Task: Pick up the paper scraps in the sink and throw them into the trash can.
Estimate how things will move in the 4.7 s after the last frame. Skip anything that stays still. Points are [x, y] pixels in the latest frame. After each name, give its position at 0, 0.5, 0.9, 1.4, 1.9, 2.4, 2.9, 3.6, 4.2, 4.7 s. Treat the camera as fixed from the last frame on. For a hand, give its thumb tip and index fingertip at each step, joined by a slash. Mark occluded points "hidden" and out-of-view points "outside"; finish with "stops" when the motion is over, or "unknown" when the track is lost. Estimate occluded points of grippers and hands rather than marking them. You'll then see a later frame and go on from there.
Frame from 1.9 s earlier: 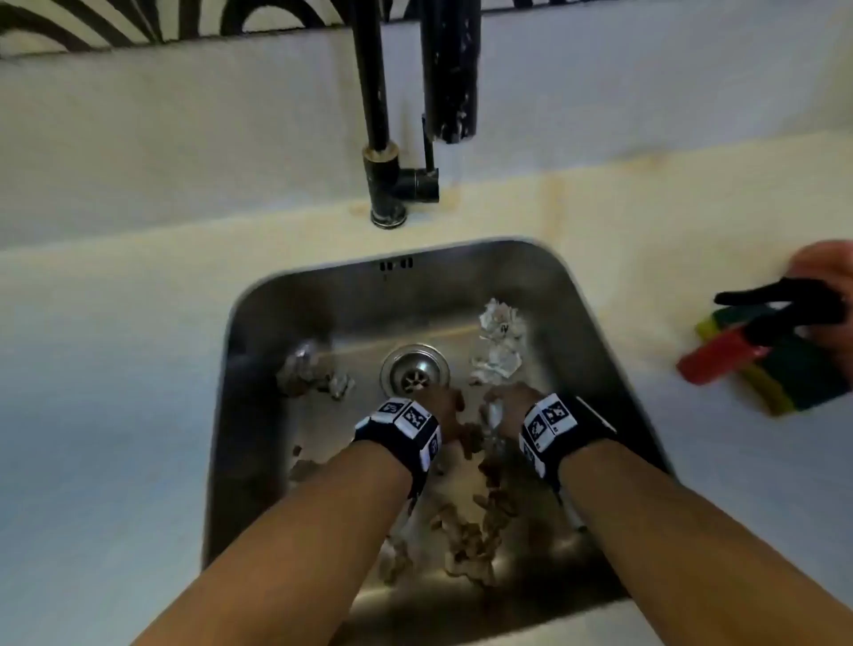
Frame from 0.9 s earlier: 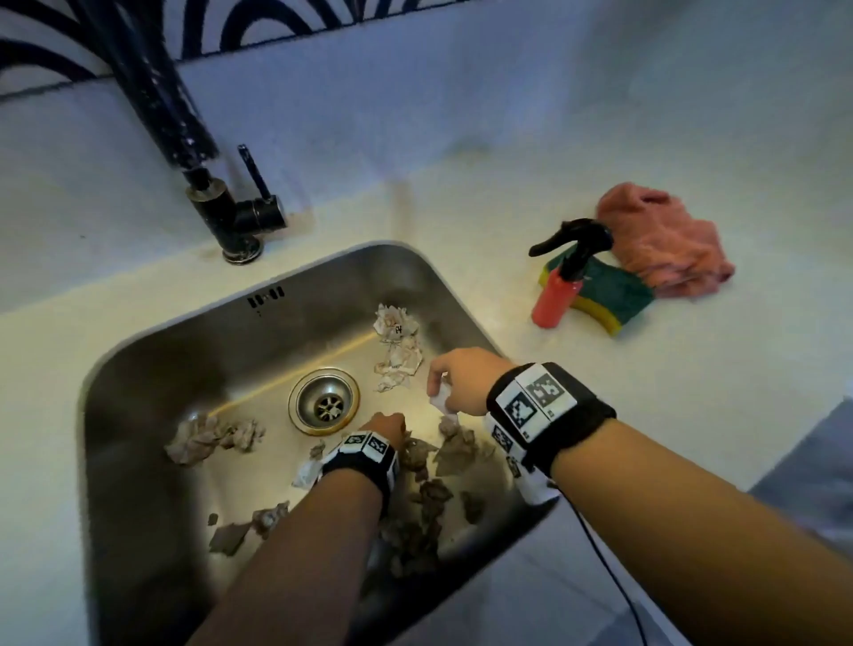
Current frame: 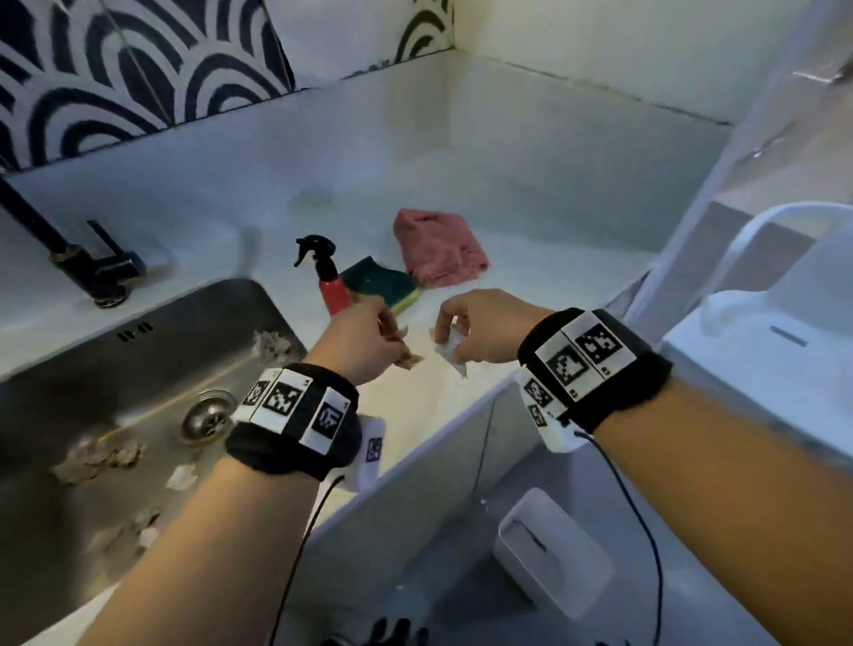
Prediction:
small white paper scrap: [452, 350] [620, 481] [604, 535] [594, 540] hidden hidden hidden hidden hidden hidden
small brown paper scrap: [407, 356] [604, 478] [588, 523] [577, 540] hidden hidden hidden hidden hidden hidden
crumpled grey paper scrap: [124, 454] [124, 454] [124, 454] [124, 454] [124, 454] [124, 454] [124, 454] [122, 461] [132, 457] [175, 359]
left hand: [407, 344]/[394, 333] [592, 484]/[590, 474] [578, 524]/[580, 512] [567, 480]/[569, 469] [443, 384]/[439, 364] [113, 385]/[111, 369] [3, 434]/outside outside [0, 442]/outside [126, 357]/[126, 340]
right hand: [455, 353]/[435, 340] [615, 490]/[618, 486] [616, 541]/[599, 529] [593, 487]/[582, 481] [447, 368]/[443, 369] [161, 378]/[154, 382] [97, 441]/[91, 442] [129, 468]/[107, 468] [139, 450]/[147, 452] [183, 364]/[179, 373]

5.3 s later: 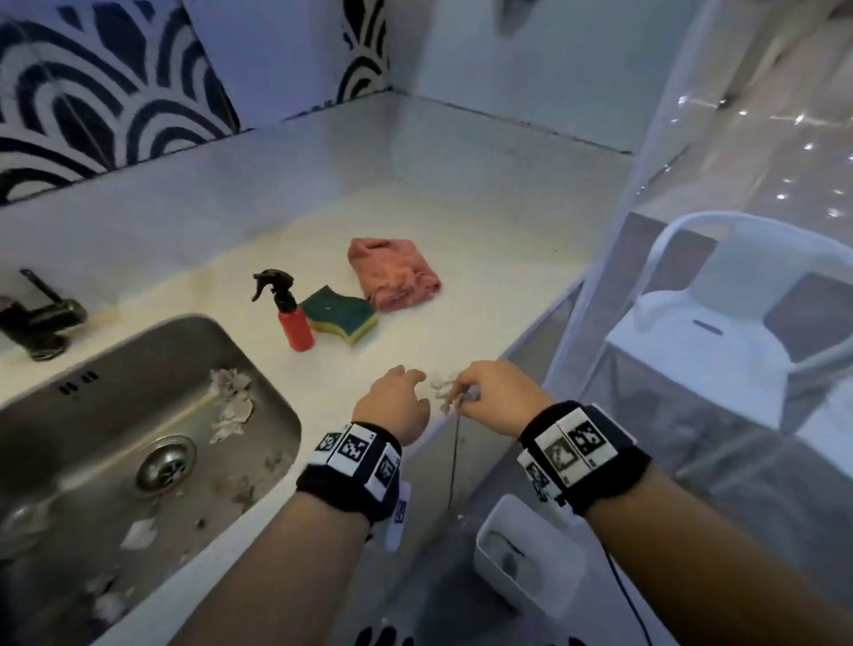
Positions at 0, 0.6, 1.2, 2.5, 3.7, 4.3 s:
crumpled grey paper scrap: [450, 390] [558, 496] [542, 546] hidden hidden hidden
ragged white paper scrap: [232, 417] [232, 417] [232, 417] [232, 417] [244, 405] [249, 422]
left hand: [425, 395]/[423, 369] [496, 387]/[498, 353] [496, 385]/[499, 350] [175, 404]/[185, 389] [237, 425]/[244, 418] [236, 427]/[243, 421]
right hand: [462, 401]/[451, 405] [564, 501]/[556, 505] [568, 505]/[553, 500] [214, 373]/[213, 353] [237, 343]/[233, 340] [237, 345]/[233, 338]

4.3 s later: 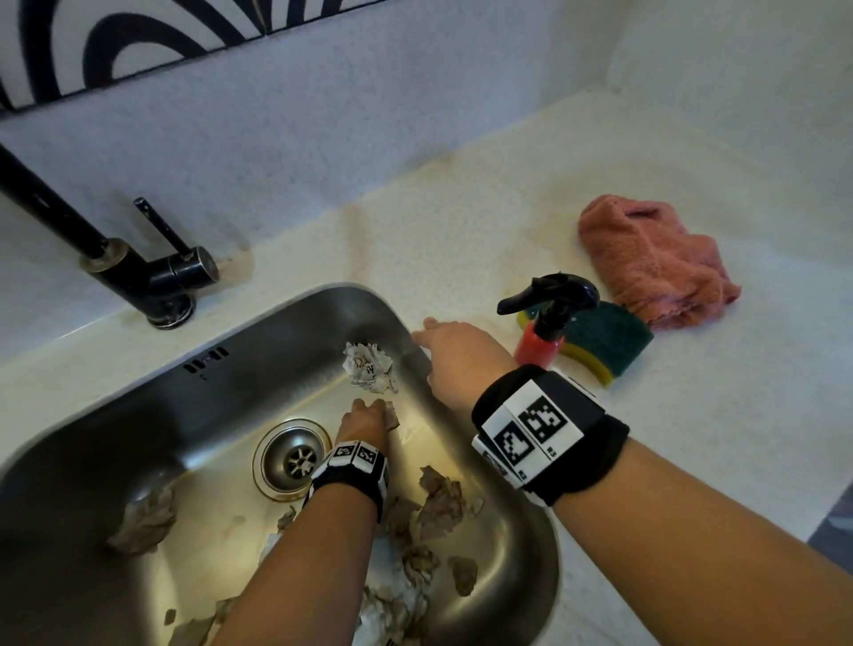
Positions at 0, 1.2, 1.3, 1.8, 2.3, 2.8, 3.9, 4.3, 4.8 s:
ragged white paper scrap: [389, 417] [653, 462] [720, 485] outside outside hidden hidden hidden hidden
crumpled white printed paper wad: [369, 366] [369, 366] [369, 366] [369, 366] [369, 366] [369, 366] [369, 366] [366, 357] [394, 399]
left hand: [377, 425]/[380, 413] [650, 458]/[630, 446] [708, 490]/[704, 470] outside [846, 545]/outside outside [353, 391]/[356, 358] [364, 390]/[370, 354] [396, 403]/[383, 392]
right hand: [432, 357]/[415, 336] [661, 465]/[647, 447] [749, 489]/[727, 472] outside outside outside [400, 363]/[389, 321] [409, 339]/[392, 314] [417, 343]/[393, 302]

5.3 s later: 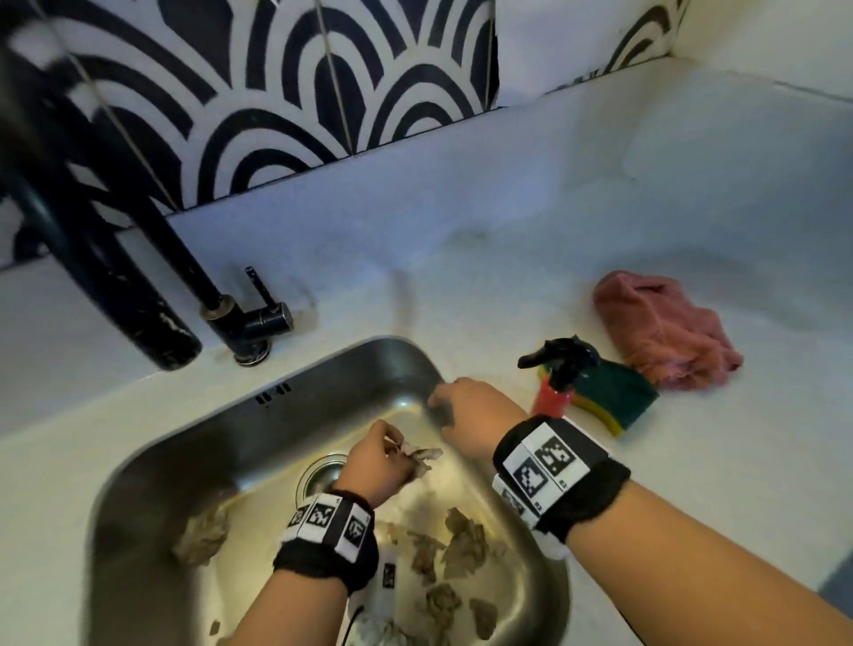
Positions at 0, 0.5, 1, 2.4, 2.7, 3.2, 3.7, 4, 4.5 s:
crumpled white printed paper wad: [414, 457] [519, 470] outside hidden hidden hidden hidden hidden hidden
crumpled brown paper scrap: [425, 555] [425, 555] [425, 555] [425, 555] [425, 555] [425, 555] [443, 570] [448, 578] [491, 518]
left hand: [414, 463]/[405, 445] [511, 476]/[496, 449] [805, 572]/[797, 562] [821, 634]/[796, 581] [579, 558]/[572, 517] [432, 548]/[438, 511] [442, 603]/[444, 550] [450, 592]/[447, 574] [498, 511]/[471, 500]
right hand: [449, 423]/[426, 395] [505, 500]/[496, 469] outside outside [672, 629]/[647, 594] [497, 520]/[488, 470] [497, 493]/[488, 470] [499, 494]/[488, 464] [484, 578]/[476, 477]

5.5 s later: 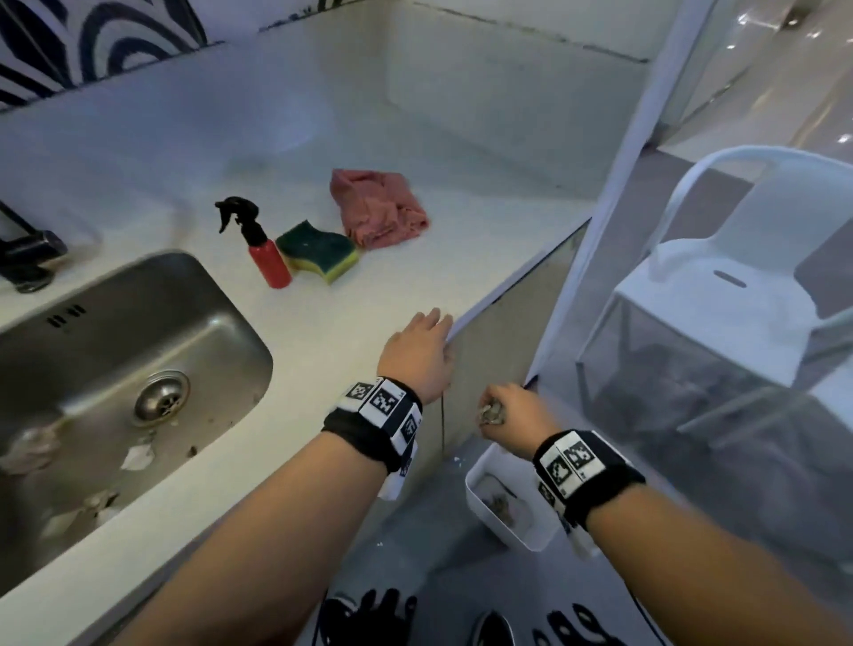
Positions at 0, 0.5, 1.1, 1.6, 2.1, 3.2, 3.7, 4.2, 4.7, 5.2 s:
crumpled brown paper scrap: [490, 414] [524, 471] hidden hidden hidden hidden hidden hidden hidden hidden
large brown paper scrap: [266, 405] [266, 405] [266, 405] [266, 405] [266, 405] [265, 402] [220, 323] [370, 337] [518, 418] [510, 507]
left hand: [448, 346]/[449, 308] [455, 361]/[450, 313] [425, 353]/[434, 329] [224, 337]/[235, 325] [242, 392]/[260, 372] [265, 403]/[266, 394] [228, 324]/[199, 312] [335, 336]/[339, 326] [418, 364]/[435, 327] [413, 366]/[432, 329]
right hand: [483, 425]/[483, 412] [537, 449]/[524, 439] [451, 402]/[440, 403] [253, 331]/[251, 319] [234, 323]/[235, 300] [253, 323]/[244, 306] [202, 345]/[206, 306] [351, 348]/[355, 334] [512, 439]/[510, 430] [522, 435]/[510, 423]

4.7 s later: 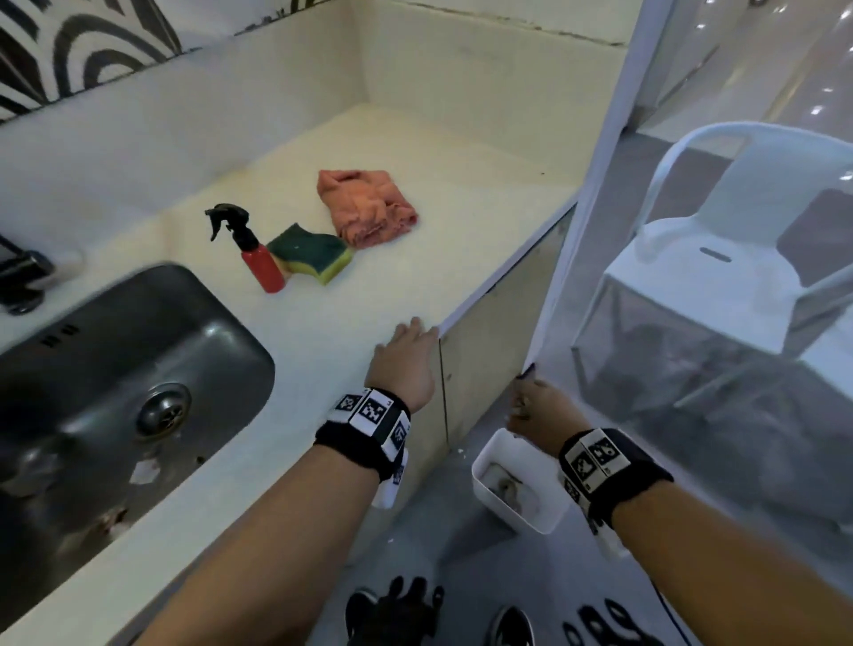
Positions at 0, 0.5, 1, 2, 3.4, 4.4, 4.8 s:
large brown paper scrap: [520, 404] [518, 490] hidden hidden hidden hidden hidden
twisted brown and white paper scrap: hidden hidden hidden [231, 485] [214, 349] [514, 406] [527, 428]
left hand: [418, 358]/[432, 321] [414, 361]/[429, 323] [330, 343]/[343, 325] [241, 462]/[244, 444] [199, 344]/[173, 336] [412, 373]/[424, 339] [419, 364]/[428, 324]
right hand: [515, 425]/[513, 415] [524, 420]/[512, 409] [375, 369]/[366, 364] [232, 346]/[228, 328] [182, 365]/[171, 322] [511, 414]/[509, 413] [530, 436]/[525, 429]

